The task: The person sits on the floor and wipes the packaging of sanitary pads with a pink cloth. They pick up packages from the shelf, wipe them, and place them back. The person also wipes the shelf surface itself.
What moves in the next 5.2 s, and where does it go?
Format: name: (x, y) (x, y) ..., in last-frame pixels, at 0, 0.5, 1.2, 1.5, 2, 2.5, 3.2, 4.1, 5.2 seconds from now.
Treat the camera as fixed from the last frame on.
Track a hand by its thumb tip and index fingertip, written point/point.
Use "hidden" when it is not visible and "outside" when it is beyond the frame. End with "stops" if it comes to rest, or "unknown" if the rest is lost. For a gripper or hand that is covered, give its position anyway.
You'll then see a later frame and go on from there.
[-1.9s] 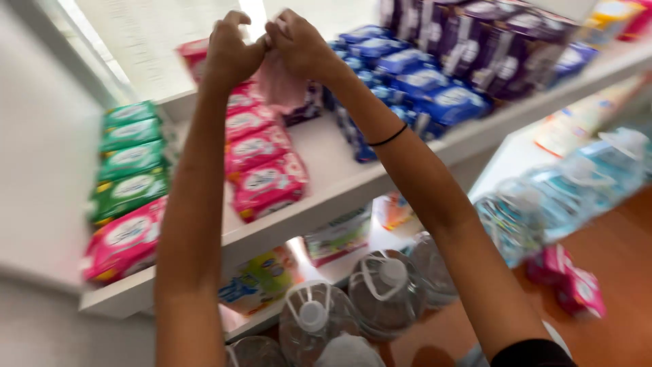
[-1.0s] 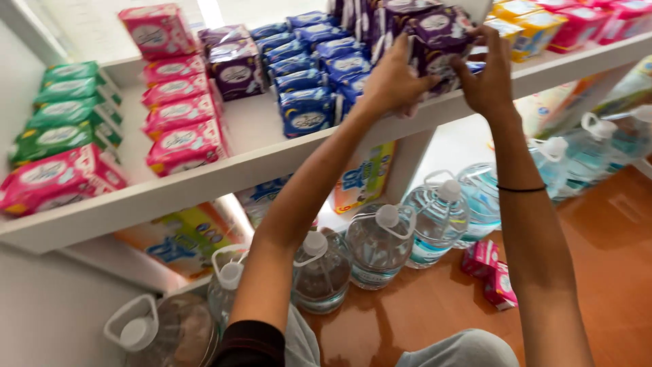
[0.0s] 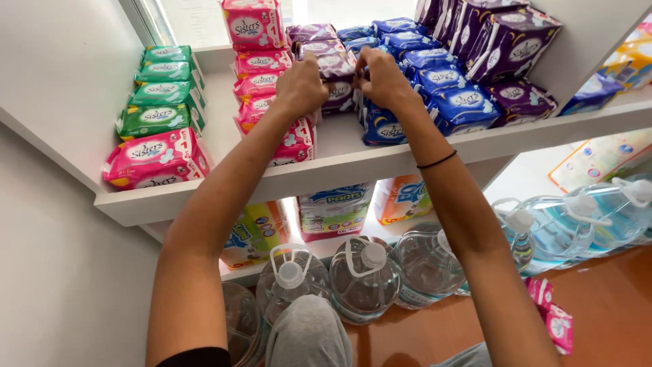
pink cloth: (374, 100) (363, 118) (496, 109) (340, 130) (312, 141) (320, 141) (342, 94) (318, 162) (263, 176)
purple sanitary pad pack: (514, 46) (480, 47) (541, 27) (359, 66) (337, 102) (344, 93) stops
purple sanitary pad pack: (479, 25) (479, 25) (479, 25) (479, 25) (479, 25) (484, 24) (512, 30) (367, 116) (358, 128)
left hand: (324, 86)/(310, 70) (375, 86)/(368, 74) (528, 56)/(525, 6) (359, 86)/(346, 58) (321, 111)/(314, 90) (323, 112)/(322, 93) (382, 86)/(387, 38) (349, 119)/(348, 102) (347, 142)/(337, 110)
right hand: (357, 83)/(359, 71) (494, 46)/(500, 3) (540, 60)/(550, 28) (387, 68)/(380, 61) (358, 100)/(354, 92) (499, 40)/outside (507, 52)/(524, 12) (383, 113)/(386, 88) (472, 31)/outside

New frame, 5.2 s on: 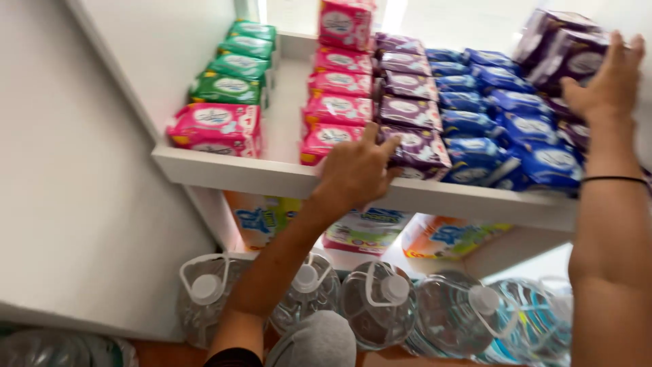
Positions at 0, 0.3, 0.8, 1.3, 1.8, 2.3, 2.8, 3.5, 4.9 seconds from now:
pink cloth: (302, 173) (287, 172) (214, 161) (292, 10) (342, 44) (355, 59) (628, 352) outside (570, 336)
pink sanitary pad pack: (216, 129) (216, 129) (227, 124) outside (359, 32) (371, 44) hidden hidden (420, 43)
pink sanitary pad pack: outside outside outside outside outside outside outside outside (614, 357)
left hand: (394, 165)/(395, 130) (272, 151)/(272, 104) (193, 138)/(206, 122) outside (344, 6)/(342, 7) (365, 32)/(361, 9) (591, 355)/outside outside (582, 366)/(597, 353)

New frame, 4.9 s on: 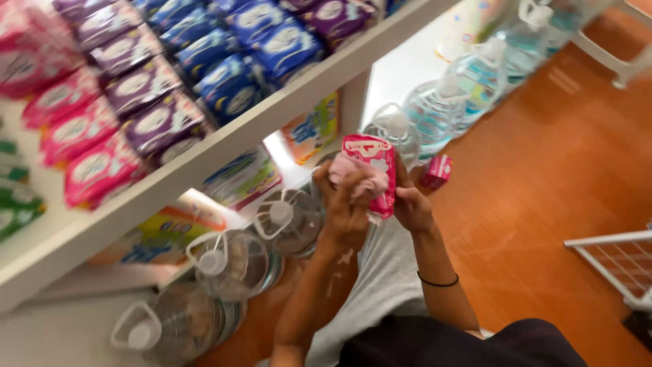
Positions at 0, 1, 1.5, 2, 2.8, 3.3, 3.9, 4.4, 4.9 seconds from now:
pink cloth: (357, 175) (323, 246) (321, 289) (348, 307) (315, 312) (355, 314) (268, 322) (336, 289) (322, 323)
pink sanitary pad pack: (371, 173) (352, 240) (356, 276) (360, 278) (356, 285) (370, 294) (319, 312) (300, 278) (324, 269)
left hand: (371, 189)/(376, 173) (337, 245)/(336, 236) (301, 286)/(315, 268) (342, 312)/(327, 289) (324, 298)/(314, 277) (356, 310)/(342, 303) (270, 321)/(287, 300) (358, 305)/(347, 285) (311, 303)/(313, 281)
right hand: (395, 192)/(393, 148) (349, 266)/(363, 221) (357, 302)/(346, 256) (383, 313)/(372, 233) (389, 271)/(357, 262) (379, 291)/(360, 288) (344, 355)/(351, 261) (326, 288)/(333, 261) (345, 290)/(336, 264)

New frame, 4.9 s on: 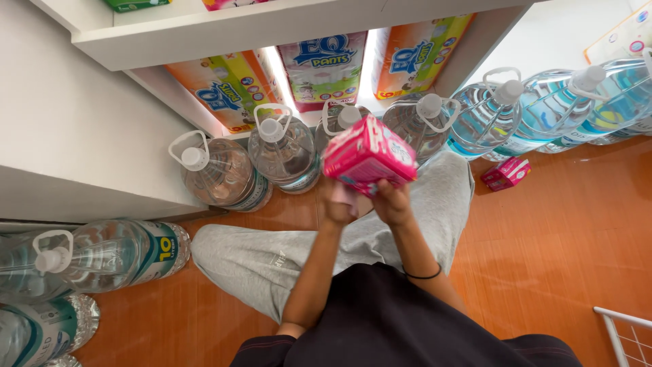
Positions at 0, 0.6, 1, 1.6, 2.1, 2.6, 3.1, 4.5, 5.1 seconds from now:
pink cloth: (344, 196) (312, 149) (350, 176) (287, 122) outside hidden hidden (530, 144) (513, 192)
pink sanitary pad pack: (369, 155) (348, 160) (359, 133) (324, 83) outside outside outside hidden hidden
pink sanitary pad pack: (506, 173) (506, 173) (506, 173) (506, 173) (506, 173) (506, 173) (506, 173) hidden (541, 185)
left hand: (345, 172)/(355, 159) (306, 159)/(326, 153) (350, 170)/(334, 146) (334, 134)/(282, 77) outside outside outside (536, 153)/(548, 128) (510, 200)/(518, 181)
right hand: (376, 184)/(380, 161) (349, 189)/(352, 177) (385, 148)/(364, 140) (325, 157)/(344, 104) outside outside outside (542, 138)/(546, 126) (518, 196)/(538, 183)

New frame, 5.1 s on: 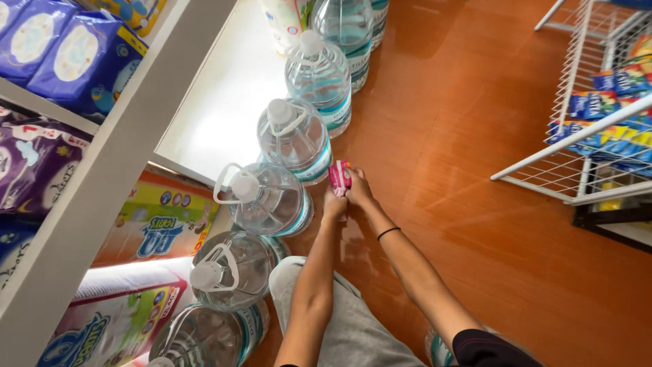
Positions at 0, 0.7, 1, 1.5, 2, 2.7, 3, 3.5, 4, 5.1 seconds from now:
pink cloth: (339, 191) (299, 248) (227, 366) outside outside outside outside outside outside outside
pink sanitary pad pack: (340, 176) (307, 225) (210, 318) outside outside outside outside outside outside outside
left hand: (344, 199)/(333, 178) (307, 252)/(298, 232) (230, 362)/(213, 348) outside outside outside outside outside outside outside
right hand: (345, 189)/(343, 166) (340, 208)/(318, 202) (267, 270)/(236, 262) outside outside outside outside (246, 365)/(207, 363) outside outside

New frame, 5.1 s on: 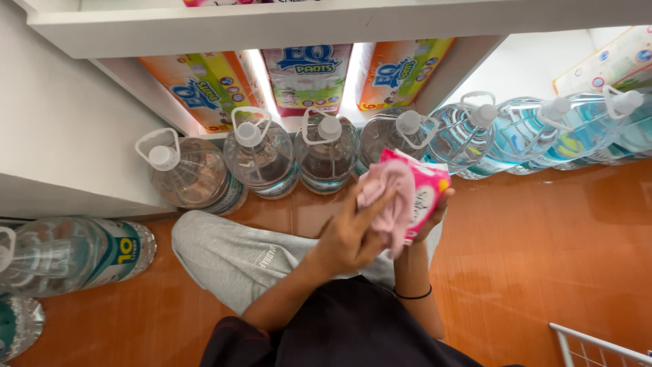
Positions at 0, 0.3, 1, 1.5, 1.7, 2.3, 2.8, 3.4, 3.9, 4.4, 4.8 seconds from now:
pink cloth: (390, 199) (365, 188) (365, 203) (345, 183) (324, 190) (296, 204) (261, 158) outside (273, 72) (395, 167) (398, 151)
pink sanitary pad pack: (416, 196) (399, 210) (375, 154) (349, 145) (334, 155) (317, 158) (285, 91) outside outside stops
left hand: (379, 218)/(395, 191) (370, 195)/(382, 164) (358, 207)/(363, 186) (343, 187)/(351, 164) (323, 192)/(318, 171) (296, 187)/(278, 151) (262, 120)/(226, 84) outside (252, 50)/(259, 37) (381, 146)/(396, 134) (345, 130)/(363, 124)
right hand: (445, 195)/(408, 166) (436, 199)/(408, 175) (389, 173)/(371, 161) (371, 169)/(355, 162) (354, 163)/(336, 148) (316, 208)/(349, 181) (305, 136)/(337, 86) outside (313, 57)/(295, 30) (413, 139)/(403, 119) (461, 135)/(447, 122)

